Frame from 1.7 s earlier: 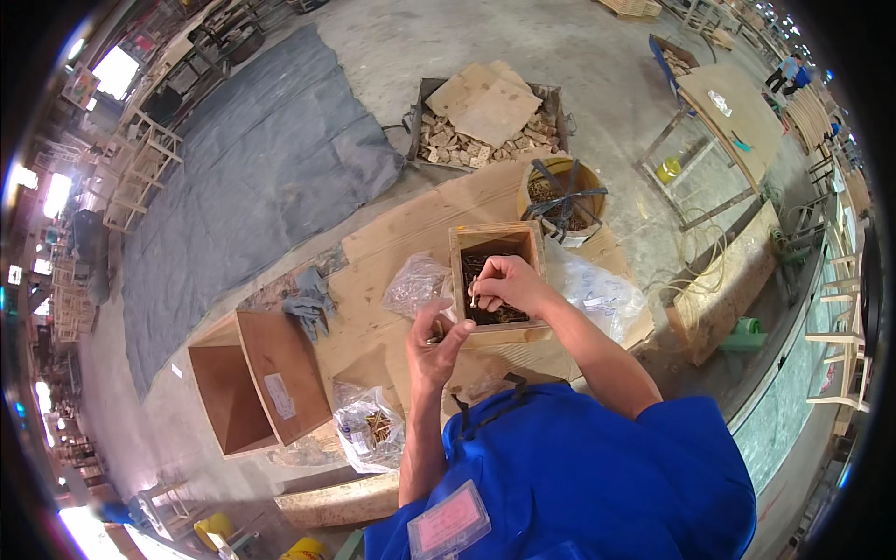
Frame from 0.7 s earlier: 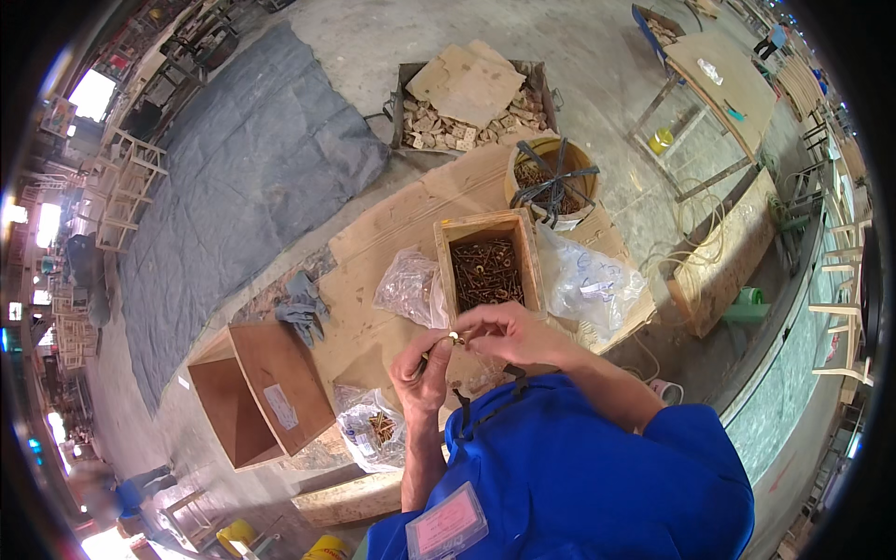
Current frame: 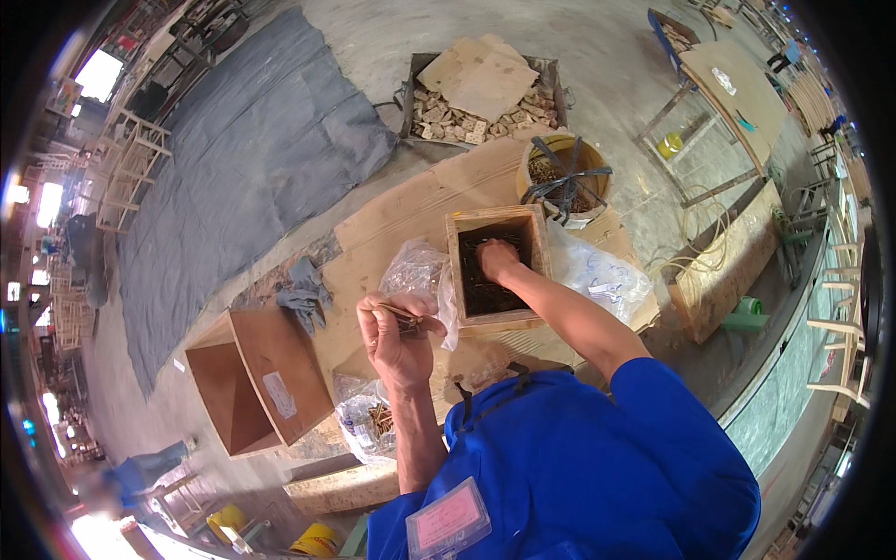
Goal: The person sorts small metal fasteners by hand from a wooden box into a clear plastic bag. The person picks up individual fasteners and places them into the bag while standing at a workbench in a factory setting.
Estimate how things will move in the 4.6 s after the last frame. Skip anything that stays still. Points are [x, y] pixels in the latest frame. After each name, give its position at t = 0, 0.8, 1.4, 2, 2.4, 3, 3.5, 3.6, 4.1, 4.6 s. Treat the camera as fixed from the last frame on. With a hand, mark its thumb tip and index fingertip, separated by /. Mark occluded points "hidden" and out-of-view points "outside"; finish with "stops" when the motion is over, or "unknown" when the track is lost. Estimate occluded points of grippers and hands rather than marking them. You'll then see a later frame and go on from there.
bunch of brass bolts: [403, 318] [409, 297] [416, 333] [423, 342] [410, 347] [441, 323] [420, 366] [409, 379] [347, 455] hidden
left hand: [378, 310]/[387, 298] [428, 285]/[437, 280] [408, 316]/[420, 305] [402, 312]/[414, 332] [385, 321]/[404, 331] [462, 311]/[467, 300] [435, 345]/[446, 339] [426, 360]/[434, 353] [320, 442]/[342, 442] [267, 374]/[271, 370]
right hand: [488, 258]/[487, 257] [471, 265]/[459, 254] [480, 269]/[472, 260] [467, 278]/[469, 276] [461, 276]/[464, 275] [482, 322]/[476, 312] [455, 358]/[444, 354] [445, 364]/[436, 361] [392, 430]/[381, 416] [456, 408]/[450, 396]

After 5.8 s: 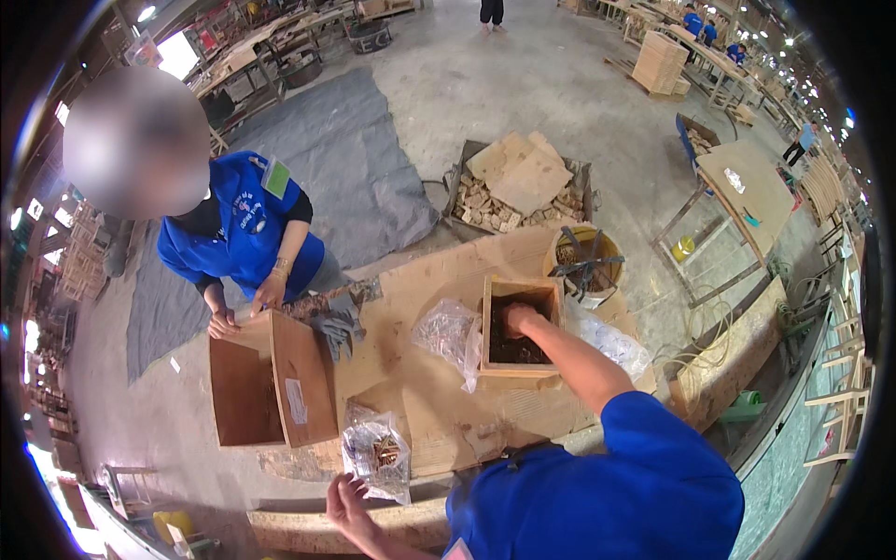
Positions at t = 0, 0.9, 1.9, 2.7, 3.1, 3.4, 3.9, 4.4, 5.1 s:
bunch of brass bolts: hidden [498, 364] [471, 403] [442, 409] [441, 415] [449, 413] [455, 416] [449, 425] [456, 411]
left hand: [341, 482]/[344, 475] [513, 360]/[509, 349] [486, 389]/[488, 383] [456, 396]/[459, 392] [452, 403]/[455, 398] [461, 401]/[462, 396] [470, 401]/[469, 396] [461, 408]/[463, 404] [474, 400]/[474, 393]
right hand: [514, 330]/[510, 324] [527, 354]/[523, 348] [513, 376]/[510, 372] [508, 312]/[505, 313] [506, 316]/[504, 314] [498, 322]/[499, 317] [514, 285]/[511, 287] [510, 312]/[511, 310] [504, 314]/[507, 312]

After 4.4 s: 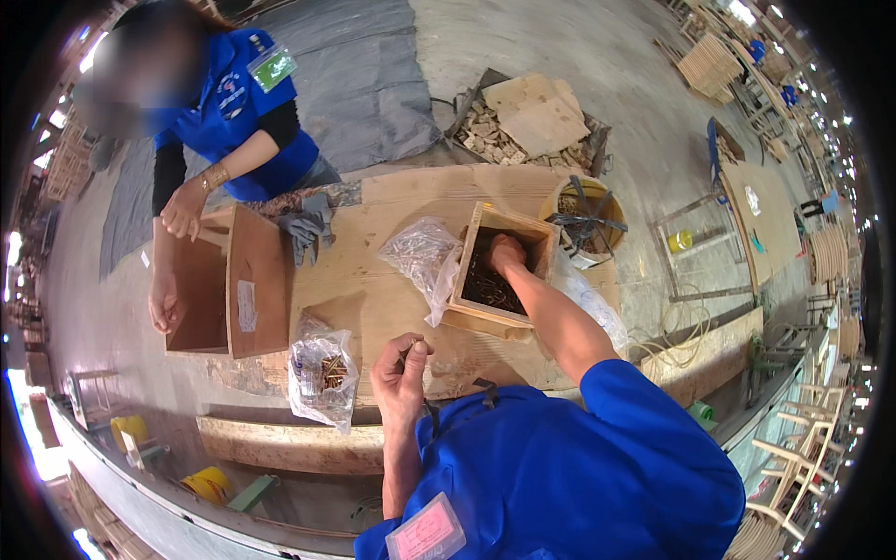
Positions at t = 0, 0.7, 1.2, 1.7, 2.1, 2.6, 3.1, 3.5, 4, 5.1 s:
bunch of brass bolts: [403, 360] [414, 345] [417, 351] [426, 348] [434, 346] [430, 332] [426, 336] [441, 330] [463, 327] [453, 339]
left hand: [420, 344]/[423, 339] [436, 336]/[437, 329] [431, 341]/[428, 338] [455, 344]/[452, 343] [451, 333]/[443, 321] [445, 323]/[447, 315] [442, 327]/[443, 319] [462, 317]/[463, 317] [474, 325]/[476, 333] [440, 320]/[454, 312]
right hand: [493, 249]/[494, 247] [487, 249]/[490, 247] [504, 257]/[501, 252] [517, 249]/[511, 251] [493, 268]/[488, 268] [490, 259]/[492, 256] [481, 259]/[475, 253] [480, 286]/[477, 284] [481, 318]/[479, 312] [463, 336]/[461, 329]

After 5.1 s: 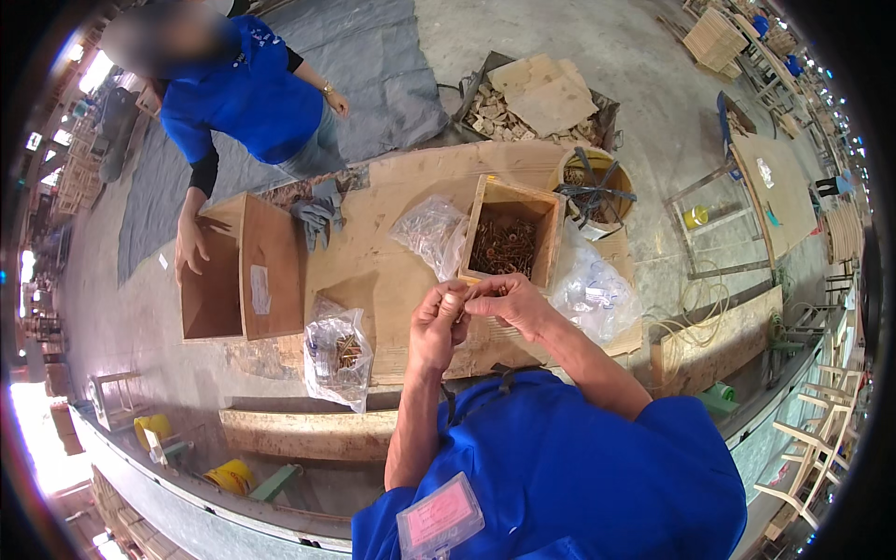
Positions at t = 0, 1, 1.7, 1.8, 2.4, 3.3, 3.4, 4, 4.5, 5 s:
bunch of brass bolts: [461, 311] [470, 309] [380, 344] [375, 342] [228, 274] hidden hidden hidden hidden hidden
left hand: [447, 291]/[461, 284] [455, 297]/[460, 290] [393, 341]/[392, 330] [390, 341]/[389, 333] [230, 274]/[229, 273] [227, 293]/[229, 285] [267, 314]/[272, 307] [456, 313]/[454, 303] [523, 313]/[521, 300] [495, 315]/[494, 302]
right hand: [470, 306]/[468, 300] [474, 269]/[452, 309] [374, 306]/[375, 292] [372, 309]/[373, 292] [381, 336]/[390, 302] [402, 340]/[413, 315] [394, 343]/[403, 317] [460, 356]/[463, 329] [518, 339]/[516, 313] [471, 347]/[471, 323]

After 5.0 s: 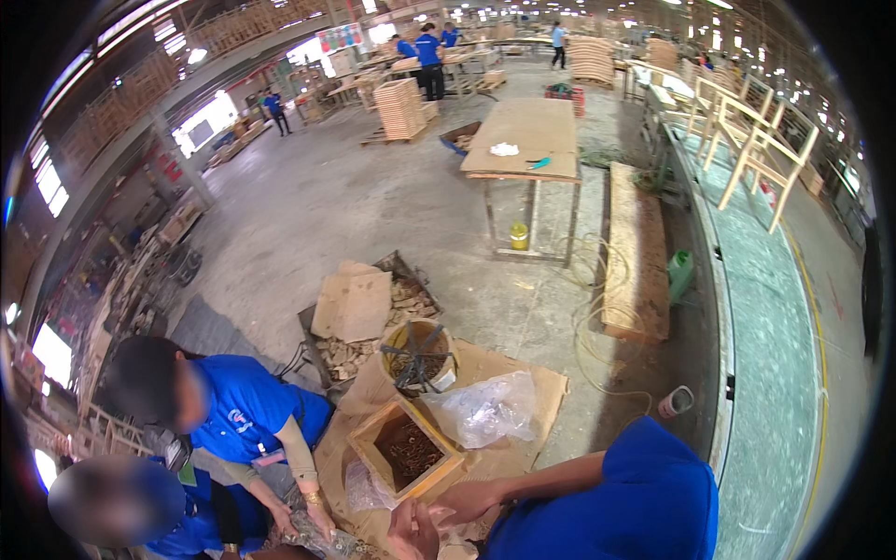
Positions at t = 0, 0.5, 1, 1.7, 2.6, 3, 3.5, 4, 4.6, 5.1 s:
handful of brass bolts: hidden hidden hidden hidden hidden hidden hidden outside [403, 516] [418, 494]
handful of metal washers: hidden hidden hidden hidden hidden hidden hidden [382, 552] [426, 506] [446, 496]
left hand: [421, 507]/[414, 500] [396, 538]/[391, 533] [422, 539]/[418, 536] outside outside outside outside outside [411, 517]/[405, 508] [426, 491]/[420, 474]
right hand: [442, 529]/[434, 515] [430, 555]/[423, 541] [438, 542]/[427, 539] [438, 542]/[424, 531] [433, 550]/[421, 541] [375, 548]/[359, 547] [352, 549]/[352, 547] [364, 551]/[370, 555] [413, 504]/[412, 508] [425, 489]/[426, 493]

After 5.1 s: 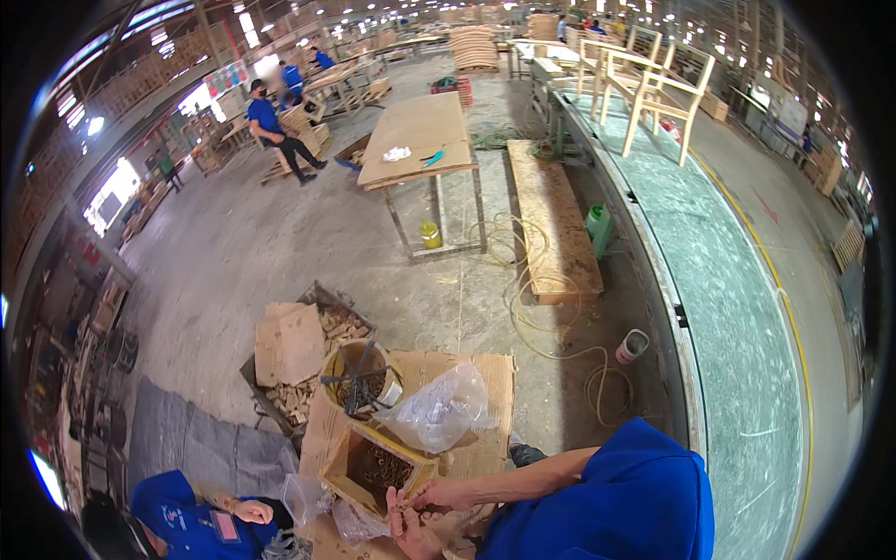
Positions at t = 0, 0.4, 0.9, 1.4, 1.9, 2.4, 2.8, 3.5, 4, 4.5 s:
handful of metal washers: [433, 507] [424, 496] [427, 497] [430, 498] [425, 502] [428, 501] [419, 510] [433, 474] [432, 486] [431, 489]
left hand: [409, 508]/[397, 493] [412, 497]/[403, 488] [403, 501]/[398, 498] [417, 499]/[405, 493] [408, 506]/[404, 500] [401, 508]/[403, 498] [390, 505]/[391, 497] [381, 502]/[391, 493] [411, 491]/[409, 484] [414, 492]/[412, 493]
right hand: [409, 506]/[413, 510] [403, 491]/[406, 496] [408, 492]/[408, 498] [409, 491]/[406, 498] [413, 490]/[406, 501] [415, 497]/[405, 504] [412, 507]/[411, 507] [423, 461]/[413, 464] [415, 475]/[412, 479] [414, 481]/[412, 485]

